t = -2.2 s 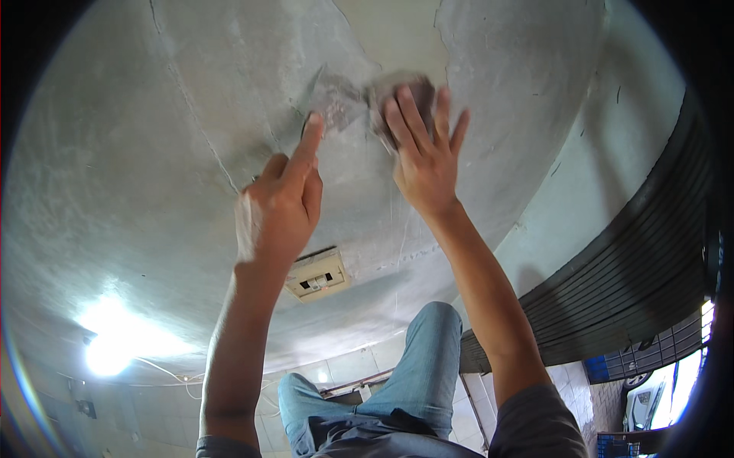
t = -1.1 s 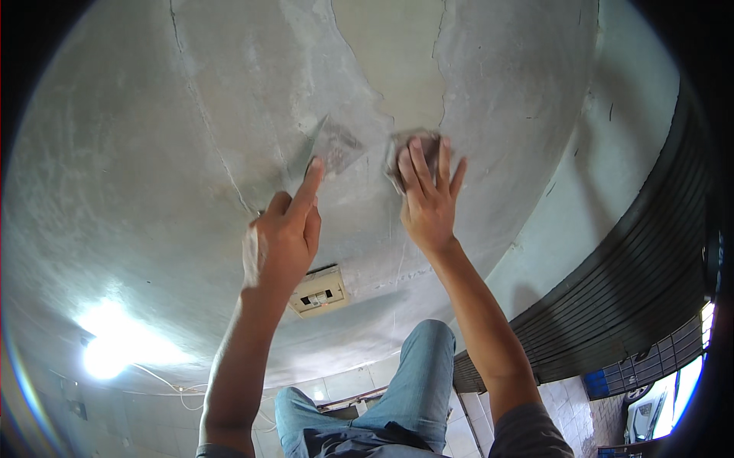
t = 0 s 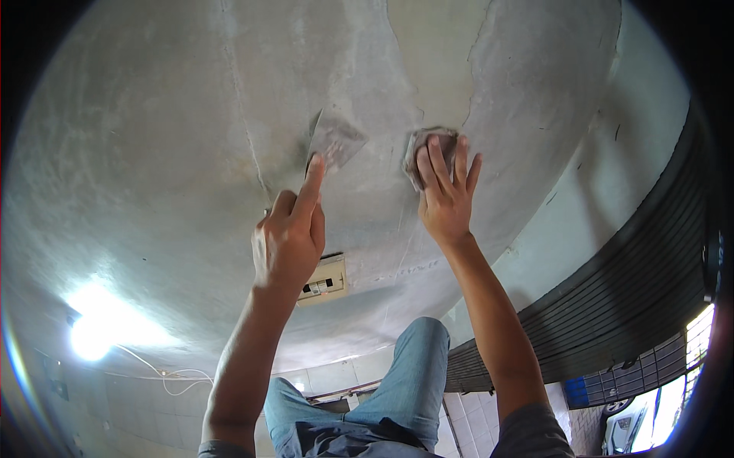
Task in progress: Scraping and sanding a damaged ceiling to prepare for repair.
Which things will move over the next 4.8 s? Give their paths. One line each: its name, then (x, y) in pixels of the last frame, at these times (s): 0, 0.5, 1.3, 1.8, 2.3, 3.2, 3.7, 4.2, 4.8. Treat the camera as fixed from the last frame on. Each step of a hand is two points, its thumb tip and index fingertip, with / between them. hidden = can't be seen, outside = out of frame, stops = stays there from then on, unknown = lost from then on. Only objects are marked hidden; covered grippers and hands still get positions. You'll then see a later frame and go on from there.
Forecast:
metal putty knife: (333, 147) (330, 146) (321, 146) (319, 152) (328, 157) (344, 8) outside (331, 26) (321, 24)
folded sandpaper: (432, 155) (450, 167) (422, 137) (428, 154) (456, 148) outside hidden hidden hidden
left hand: (311, 196)/(318, 154) (313, 193)/(319, 153) (304, 198)/(314, 157) (301, 204)/(310, 161) (310, 206)/(320, 164) (322, 65)/(333, 16) (314, 35)/outside (298, 87)/(305, 35) (292, 82)/(301, 30)
right hand: (426, 172)/(415, 146) (445, 184)/(440, 155) (410, 172)/(421, 129) (422, 182)/(438, 147) (447, 169)/(454, 137) outside unknown

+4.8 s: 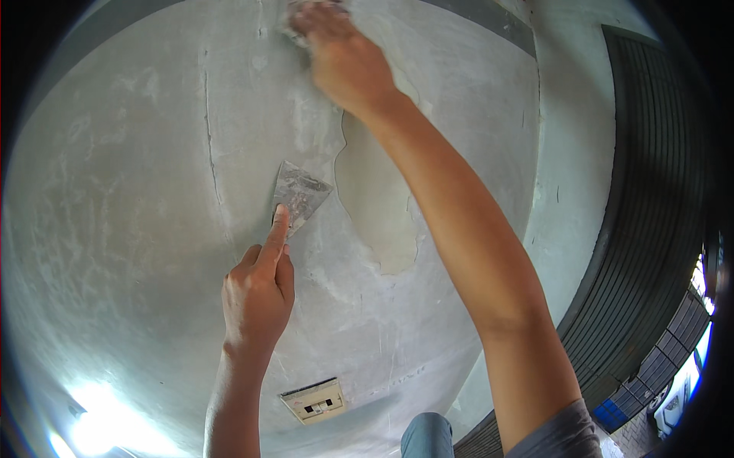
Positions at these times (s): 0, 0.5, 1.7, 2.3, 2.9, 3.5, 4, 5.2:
metal putty knife: (297, 200) (302, 216) (302, 322) (313, 334) (318, 303) (314, 280) (321, 303) (309, 297)
folded sandpaper: (314, 21) (436, 125) (362, 306) (377, 280) (392, 248) (417, 246) (388, 285) (371, 260)
left hand: (282, 251)/(284, 209) (288, 262)/(291, 219) (293, 356)/(298, 328) (300, 367)/(309, 342) (300, 342)/(312, 314) (298, 321)/(310, 291) (309, 341)/(312, 314) (301, 336)/(301, 305)
right hand: (330, 38)/(318, 9) (432, 142)/(427, 109) (361, 324)/(357, 301) (381, 304)/(377, 281) (387, 280)/(392, 250) (405, 272)/(415, 242) (382, 301)/(376, 280) (360, 281)/(351, 257)

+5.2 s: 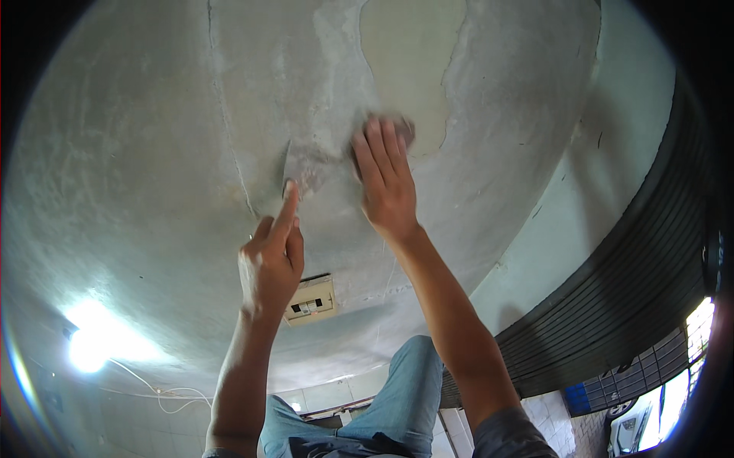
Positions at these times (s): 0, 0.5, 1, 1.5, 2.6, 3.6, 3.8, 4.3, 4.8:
metal putty knife: (303, 173) (292, 190) (293, 186) (301, 195) (325, 347) (322, 250) (326, 223) (313, 219) (319, 228)
folded sandpaper: (383, 139) (399, 183) (402, 183) (408, 162) (356, 352) (375, 204) (467, 136) (482, 131) (462, 88)
left hand: (289, 220)/(292, 181) (279, 237)/(280, 198) (279, 237)/(281, 195) (288, 243)/(291, 204) (325, 364)/(325, 364) (316, 283)/(309, 265) (317, 264)/(310, 245) (303, 262)/(298, 242) (308, 267)/(304, 247)
right hand: (367, 162)/(359, 131) (383, 198)/(378, 172) (389, 199)/(386, 174) (397, 189)/(393, 159) (368, 344)/(360, 343) (379, 217)/(375, 193) (447, 160)/(465, 133) (459, 155)/(472, 125) (457, 98)/(463, 70)

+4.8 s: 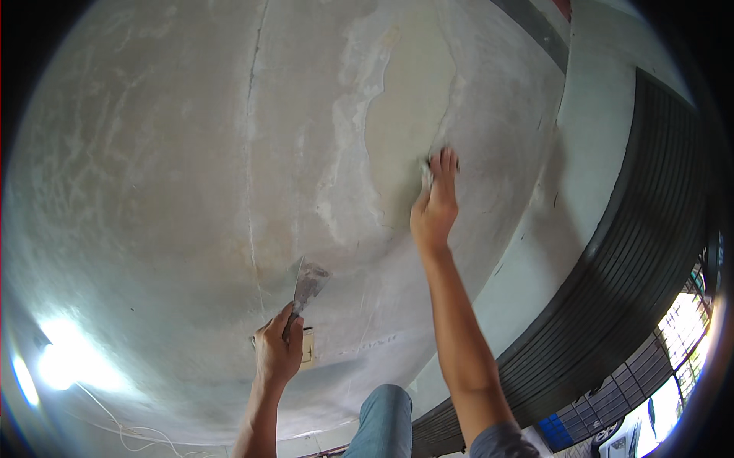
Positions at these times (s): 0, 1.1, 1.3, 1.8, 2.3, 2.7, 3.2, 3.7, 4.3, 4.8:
metal putty knife: (306, 286) (319, 263) (324, 256) (318, 272) (314, 271) (315, 271) (315, 268) (314, 229) (322, 153) (320, 157)
folded sandpaper: (438, 168) (426, 186) (458, 91) (444, 133) (397, 41) (384, 77) (356, 158) (402, 5) outside (363, 51)
left hand: (295, 320)/(292, 302) (306, 300)/(301, 281) (308, 294)/(304, 275) (304, 308)/(299, 290) (301, 308)/(298, 289) (302, 309)/(298, 291) (303, 306)/(299, 288) (302, 274)/(294, 241) (301, 206)/(304, 161) (299, 204)/(299, 162)
right hand: (433, 177)/(440, 152) (423, 200)/(421, 172) (453, 109)/(455, 79) (441, 149)/(441, 118) (398, 70)/(383, 43) (391, 103)/(369, 78) (353, 177)/(335, 157) (396, 30)/outside (420, 6)/outside (376, 75)/(357, 46)

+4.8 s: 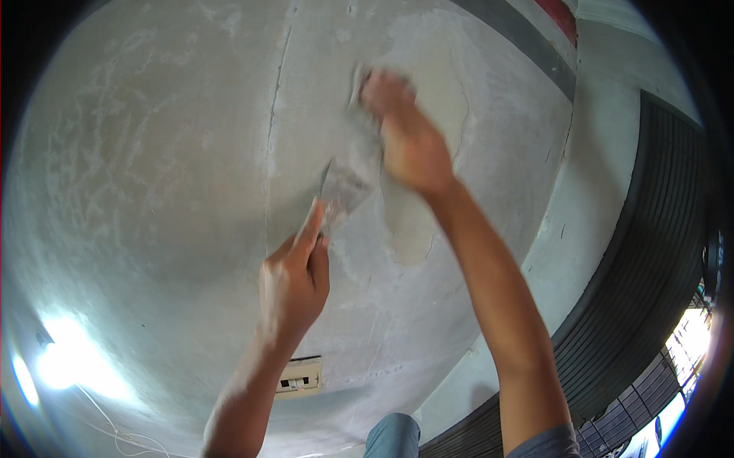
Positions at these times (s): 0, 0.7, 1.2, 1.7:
metal putty knife: (339, 196) (363, 161) (330, 195) (338, 184)
folded sandpaper: (382, 92) (392, 74) (357, 145) (379, 98)
left hand: (317, 240)/(319, 200) (337, 205)/(341, 165) (313, 233)/(313, 193) (312, 226)/(312, 186)
right hand: (393, 116)/(376, 86) (404, 99)/(386, 68) (370, 169)/(349, 142) (379, 122)/(358, 93)

